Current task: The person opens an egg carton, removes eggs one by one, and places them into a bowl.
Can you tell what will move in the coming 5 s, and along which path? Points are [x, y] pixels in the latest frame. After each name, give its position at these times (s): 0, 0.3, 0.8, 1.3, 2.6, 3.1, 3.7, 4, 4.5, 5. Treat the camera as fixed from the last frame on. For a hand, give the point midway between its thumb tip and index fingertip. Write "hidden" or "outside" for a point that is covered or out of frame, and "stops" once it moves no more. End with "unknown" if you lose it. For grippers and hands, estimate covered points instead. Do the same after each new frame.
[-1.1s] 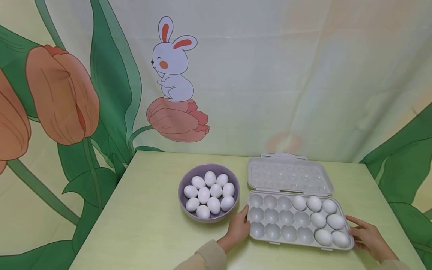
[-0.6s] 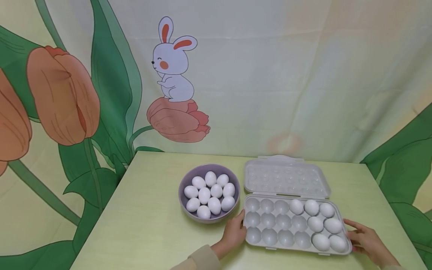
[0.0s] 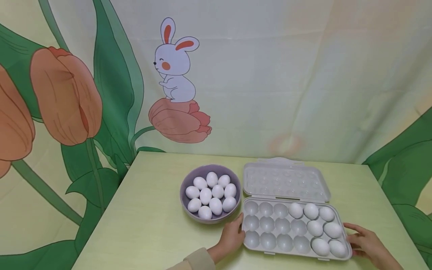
white egg: [296, 210] [296, 210] [296, 210] [296, 210] [299, 211] [298, 210] [288, 184] [268, 175] [230, 189] [218, 204]
left hand: [235, 212] [235, 212] [237, 211] [267, 196] [283, 202] [283, 200] [275, 177] [257, 168] [225, 181] [214, 194]

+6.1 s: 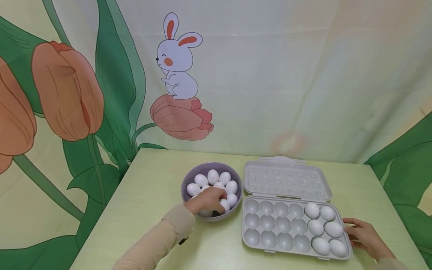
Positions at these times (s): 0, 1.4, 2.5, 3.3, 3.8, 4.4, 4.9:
white egg: [321, 246] [321, 246] [322, 246] [323, 246] [322, 245] [294, 227] [247, 193]
left hand: [218, 197] [224, 193] [306, 233] [308, 235] [308, 232] [282, 217] [241, 188]

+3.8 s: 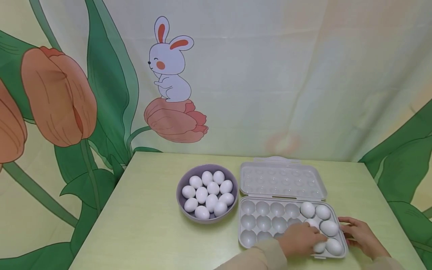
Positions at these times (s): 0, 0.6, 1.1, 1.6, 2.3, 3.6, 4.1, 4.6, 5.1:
white egg: [319, 245] [290, 227] [242, 194] [213, 199] [210, 206] stops
left hand: [304, 232] [277, 217] [236, 189] [208, 190] [205, 198] [208, 202] [207, 196] [206, 193] [206, 193]

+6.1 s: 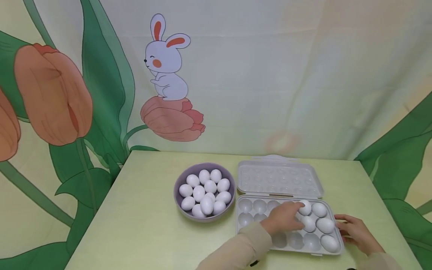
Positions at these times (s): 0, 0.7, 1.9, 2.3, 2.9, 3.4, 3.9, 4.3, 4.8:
white egg: [308, 224] [309, 224] [237, 172] [217, 179] [216, 188] stops
left hand: [289, 206] [295, 212] [233, 170] [215, 175] [214, 180] [214, 178] [231, 170] [265, 185] [306, 223]

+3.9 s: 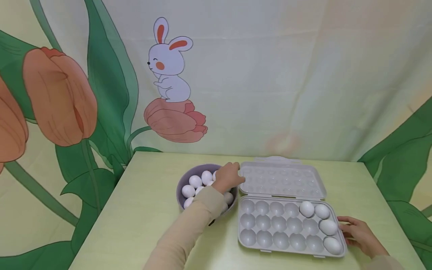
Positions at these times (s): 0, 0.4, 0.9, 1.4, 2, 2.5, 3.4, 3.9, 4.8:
white egg: [332, 245] [332, 245] [332, 245] [335, 244] [335, 244] [336, 244] [328, 237] [285, 183] [204, 177]
left hand: [234, 171] [267, 186] [308, 224] [321, 241] [322, 239] [321, 236] [312, 221] [274, 175] [201, 170]

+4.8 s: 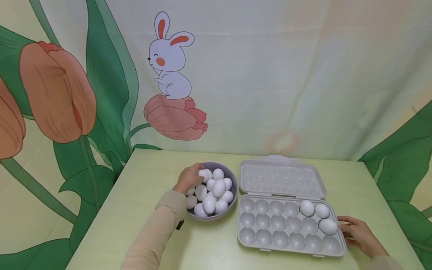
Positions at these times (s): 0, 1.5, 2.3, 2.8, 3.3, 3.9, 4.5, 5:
white egg: [306, 208] [306, 208] [306, 208] [308, 208] [309, 208] [310, 210] [301, 191] [258, 165]
left hand: [201, 168] [209, 166] [272, 182] [296, 195] [296, 199] [298, 200] [292, 183] [252, 163]

